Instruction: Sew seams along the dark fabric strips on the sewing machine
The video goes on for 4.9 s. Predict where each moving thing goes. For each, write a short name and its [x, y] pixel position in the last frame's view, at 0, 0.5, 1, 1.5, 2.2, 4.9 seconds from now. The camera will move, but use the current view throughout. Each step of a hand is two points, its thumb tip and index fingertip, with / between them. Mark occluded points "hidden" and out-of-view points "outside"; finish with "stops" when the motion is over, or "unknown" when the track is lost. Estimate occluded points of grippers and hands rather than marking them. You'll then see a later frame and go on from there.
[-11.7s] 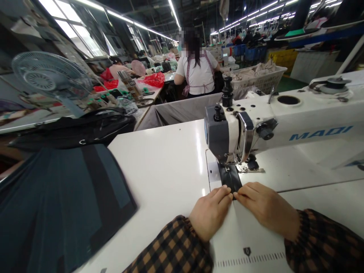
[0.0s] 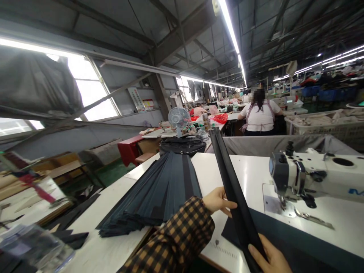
narrow folded black fabric strip: [234, 199] [241, 206] [257, 223] [259, 228] [257, 236] [265, 183]
left hand: [239, 210]/[241, 199] [240, 204]/[244, 208] [248, 221]/[245, 229] [252, 235]/[249, 234] [245, 226]/[243, 228] [298, 252]/[298, 238]
right hand: [250, 244]/[246, 236] [258, 232]/[251, 227] [268, 230]/[268, 246] [275, 236]/[271, 239] [276, 242]/[265, 233] unknown

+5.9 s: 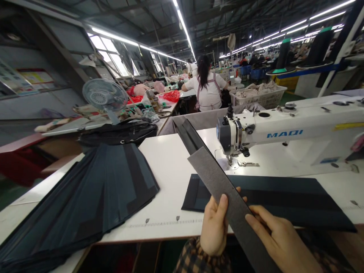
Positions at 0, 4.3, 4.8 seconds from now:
gray interfacing strip: [239, 216] [242, 186] [242, 186]
right hand: [250, 219]/[246, 218] [307, 185]/[293, 172] [308, 186]/[293, 174]

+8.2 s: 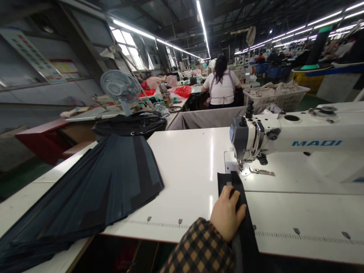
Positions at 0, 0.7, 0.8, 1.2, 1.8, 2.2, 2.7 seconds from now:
wide dark teal fabric panel: [246, 243] [265, 243] [267, 244] [257, 235] [263, 239] [256, 224] [253, 214]
gray interfacing strip: [229, 185] [246, 191] [247, 191] [250, 220] hidden hidden hidden
left hand: [242, 207]/[242, 196] [258, 219]/[263, 205] [259, 217]/[263, 202] [245, 201]/[240, 186] [251, 200]/[250, 186] [242, 189]/[243, 180] [242, 182]/[243, 175]
right hand: [273, 234]/[264, 227] [257, 182]/[256, 181] [259, 189]/[254, 184] [257, 203]/[251, 187] [259, 203]/[252, 186] [251, 192]/[242, 178] [249, 182]/[239, 171]

